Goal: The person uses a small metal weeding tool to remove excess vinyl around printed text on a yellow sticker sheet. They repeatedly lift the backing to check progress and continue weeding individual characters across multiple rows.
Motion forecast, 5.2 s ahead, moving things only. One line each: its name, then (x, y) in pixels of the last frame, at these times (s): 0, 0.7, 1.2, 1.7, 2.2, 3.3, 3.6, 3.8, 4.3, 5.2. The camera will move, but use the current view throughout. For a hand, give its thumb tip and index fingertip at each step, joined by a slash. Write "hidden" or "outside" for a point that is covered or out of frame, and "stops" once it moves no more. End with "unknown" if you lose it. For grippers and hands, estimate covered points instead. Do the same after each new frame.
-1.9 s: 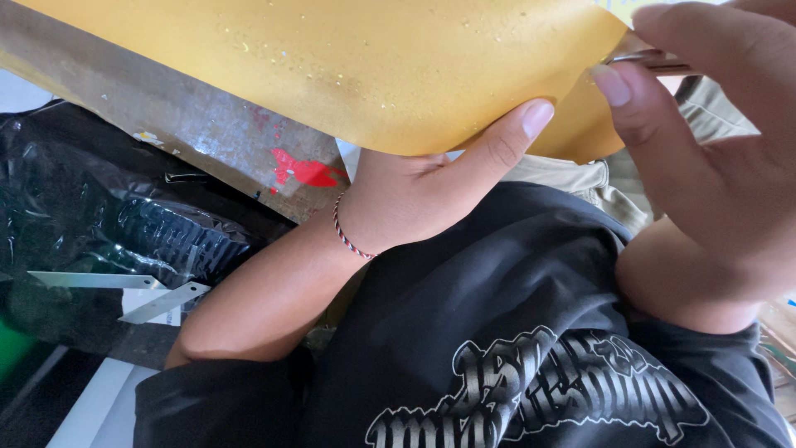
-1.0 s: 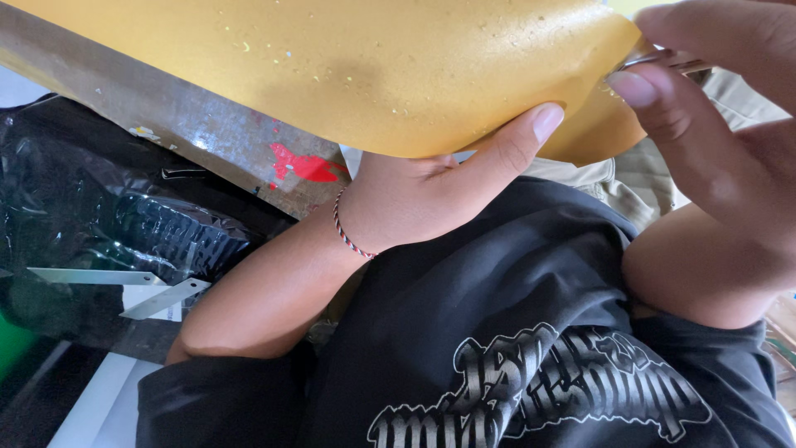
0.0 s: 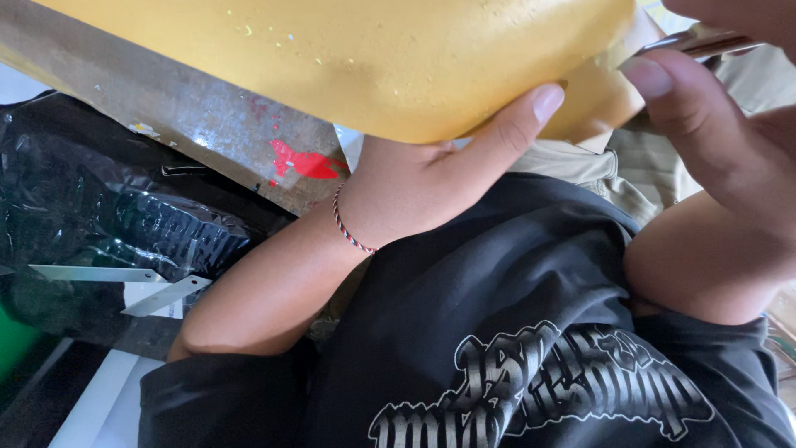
gold vinyl sheet: (379, 52) (583, 9) stops
small metal weeding tool: (696, 44) (660, 90) (476, 65) (470, 61) (470, 62) (467, 60) (467, 58) (455, 61) (614, 47) (647, 76)
white backing sheet with yellow lettered stickers: (351, 147) (351, 147) (351, 147) (351, 147) (351, 147) (428, 106) (436, 104) (444, 103) (481, 89) (498, 81)
left hand: (546, 100)/(552, 58) outside/(431, 49) (402, 35)/(395, 46) (400, 68)/(390, 63) (406, 80)/(397, 65) (418, 81)/(404, 56) (427, 85)/(407, 50) (430, 81)/(410, 58) (432, 86)/(400, 91) (437, 86)/(407, 62)
right hand: (647, 91)/(672, 50) (580, 123)/(608, 91) (476, 75)/(497, 62) (474, 70)/(488, 55) (473, 74)/(485, 57) (477, 74)/(483, 50) (477, 73)/(487, 49) (475, 74)/(493, 57) (581, 93)/(601, 73) (617, 95)/(638, 74)

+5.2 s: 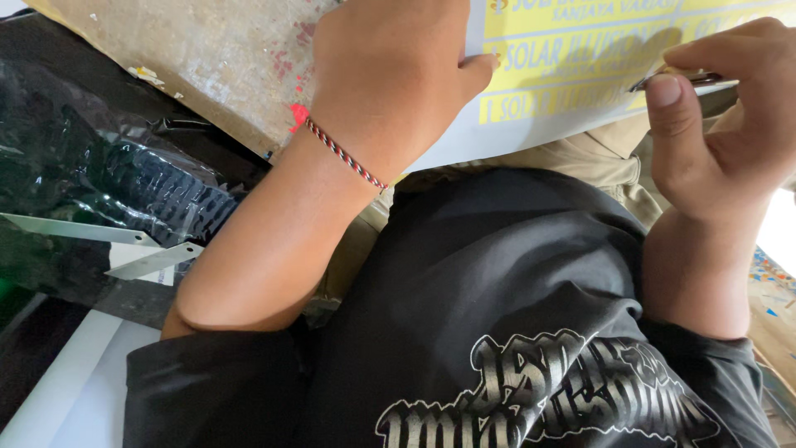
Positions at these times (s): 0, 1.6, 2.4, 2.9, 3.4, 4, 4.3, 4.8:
gold vinyl sheet: hidden outside outside hidden hidden (658, 9) outside outside
small metal weeding tool: (696, 80) (705, 122) (629, 147) (672, 91) (701, 52) (724, 119) (732, 103) outside
white backing sheet with yellow lettered stickers: (566, 60) (586, 72) stops
left hand: (483, 59)/(458, 26) outside/(444, 20) outside/(475, 2) outside outside/(511, 16) outside (601, 106)/(666, 21) (611, 64)/(622, 23)
right hand: (664, 95)/(685, 77) (649, 101)/(652, 98) (580, 116)/(579, 94) (729, 24)/(728, 46) outside/(730, 47) outside/(774, 90) outside outside

